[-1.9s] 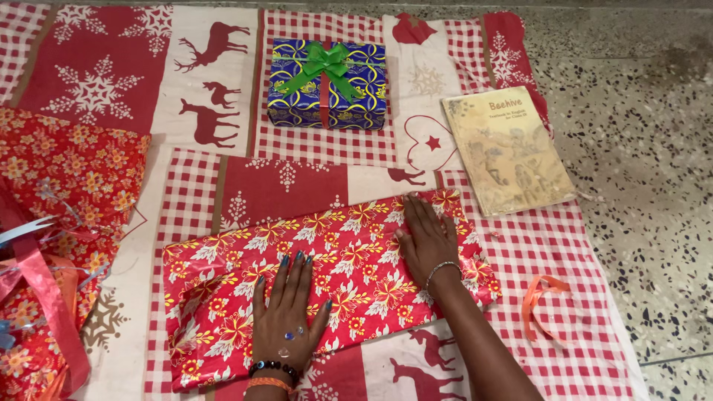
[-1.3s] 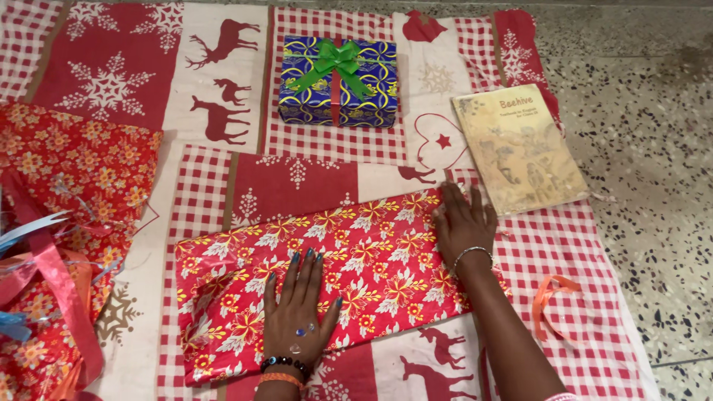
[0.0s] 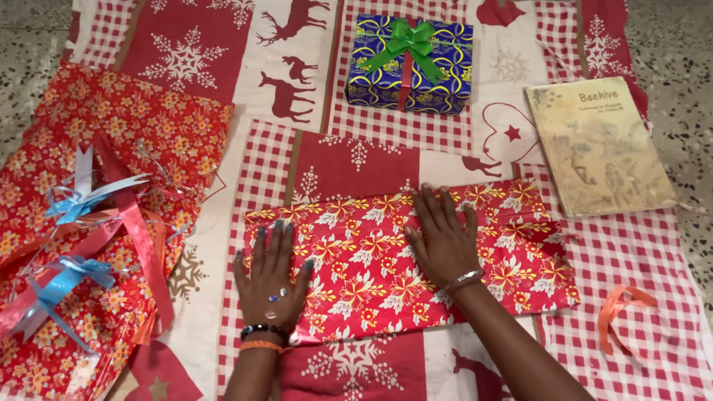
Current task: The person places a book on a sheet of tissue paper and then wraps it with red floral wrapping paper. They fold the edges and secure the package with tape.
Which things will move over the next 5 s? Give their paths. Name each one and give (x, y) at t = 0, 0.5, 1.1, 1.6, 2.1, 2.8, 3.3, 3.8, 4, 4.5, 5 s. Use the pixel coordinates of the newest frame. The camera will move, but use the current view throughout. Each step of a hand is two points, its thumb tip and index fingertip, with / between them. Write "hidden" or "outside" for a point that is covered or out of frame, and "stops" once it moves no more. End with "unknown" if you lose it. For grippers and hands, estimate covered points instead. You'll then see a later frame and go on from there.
left hand: (307, 264)/(287, 228) (266, 267)/(234, 229) (373, 284)/(336, 240) stops
right hand: (409, 227)/(418, 192) (410, 230)/(418, 195) (369, 246)/(364, 224) (360, 244)/(353, 237) (354, 243)/(355, 236) (358, 243)/(356, 237) (359, 244)/(358, 237) (361, 246)/(359, 238) (361, 245)/(359, 237) (363, 244)/(361, 236) (371, 252)/(374, 248)

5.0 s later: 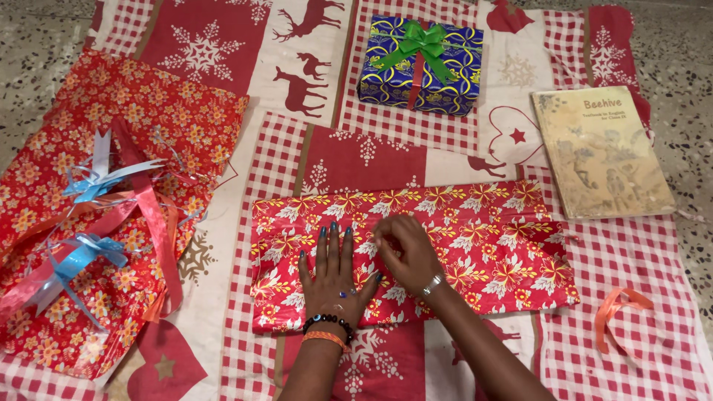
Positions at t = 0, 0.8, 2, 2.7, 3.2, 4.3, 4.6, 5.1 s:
left hand: (376, 275)/(347, 230) (353, 287)/(347, 232) (374, 277)/(345, 225) (408, 272)/(390, 224) (407, 272)/(398, 226) stops
right hand: (377, 241)/(380, 237) (357, 311)/(361, 296) (433, 235)/(417, 215) (432, 235)/(415, 213) (430, 231)/(418, 216) (420, 225)/(410, 214) (424, 225)/(411, 215) (427, 220)/(418, 209)

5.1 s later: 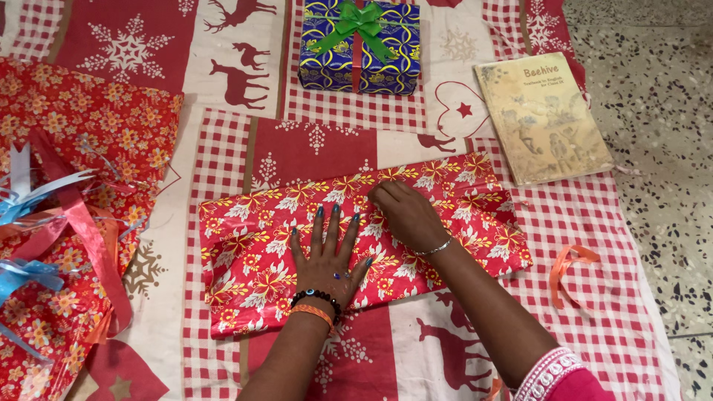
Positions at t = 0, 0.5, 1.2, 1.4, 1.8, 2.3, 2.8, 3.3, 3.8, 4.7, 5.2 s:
right hand: (384, 209)/(374, 199) (375, 214)/(368, 208) (379, 204)/(377, 199) (377, 202)/(377, 196) (345, 269)/(347, 259) (345, 263)/(342, 246) (441, 214)/(431, 194) (444, 212)/(433, 200) (430, 207)/(431, 200) (441, 198)/(443, 198) (360, 280)/(359, 274)

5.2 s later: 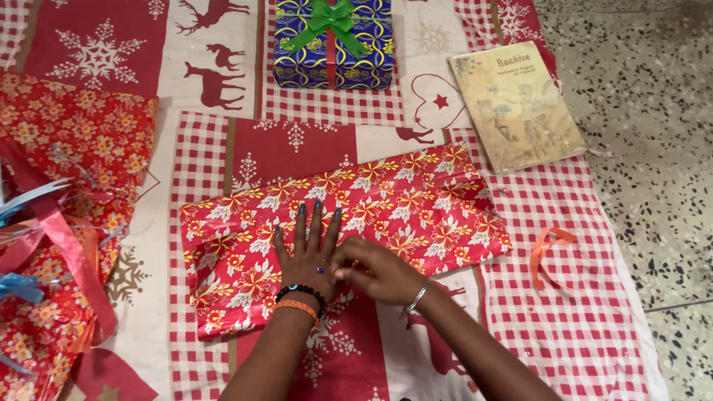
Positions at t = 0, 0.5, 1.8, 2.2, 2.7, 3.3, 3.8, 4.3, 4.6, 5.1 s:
left hand: (346, 266)/(336, 215) (328, 273)/(338, 215) (342, 255)/(332, 213) (288, 265)/(277, 223) (243, 265)/(248, 221) (258, 247)/(246, 211) (247, 249)/(239, 229) (248, 253)/(237, 227) (248, 253)/(241, 213) (248, 255)/(243, 216)
right hand: (339, 275)/(339, 269) (324, 277)/(324, 267) (373, 218)/(378, 184) (374, 217)/(379, 184) (375, 219)/(380, 185) (368, 235)/(359, 199) (271, 232)/(264, 208) (268, 234)/(265, 213) (264, 234)/(258, 222) (262, 229)/(263, 220)

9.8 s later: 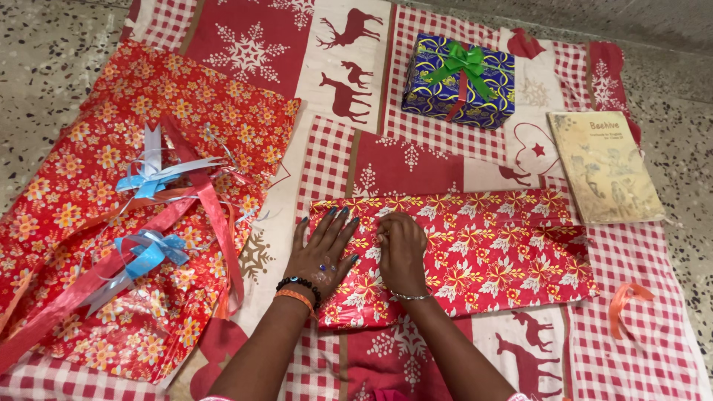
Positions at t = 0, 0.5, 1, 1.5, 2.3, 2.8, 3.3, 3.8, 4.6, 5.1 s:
left hand: (354, 257)/(353, 220) (352, 257)/(351, 220) (344, 268)/(352, 221) (346, 259)/(351, 220) (352, 252)/(351, 216) (348, 255)/(349, 217) (396, 257)/(387, 221) (395, 246)/(395, 229) (390, 240)/(388, 231) (389, 230)/(387, 224)
right hand: (380, 235)/(380, 230) (352, 258)/(352, 255) (327, 283)/(327, 272) (321, 284)/(323, 269) (344, 285)/(334, 273) (441, 244)/(439, 227) (458, 247)/(472, 220) (460, 252)/(472, 223) (468, 251)/(473, 194) (463, 259)/(466, 202)

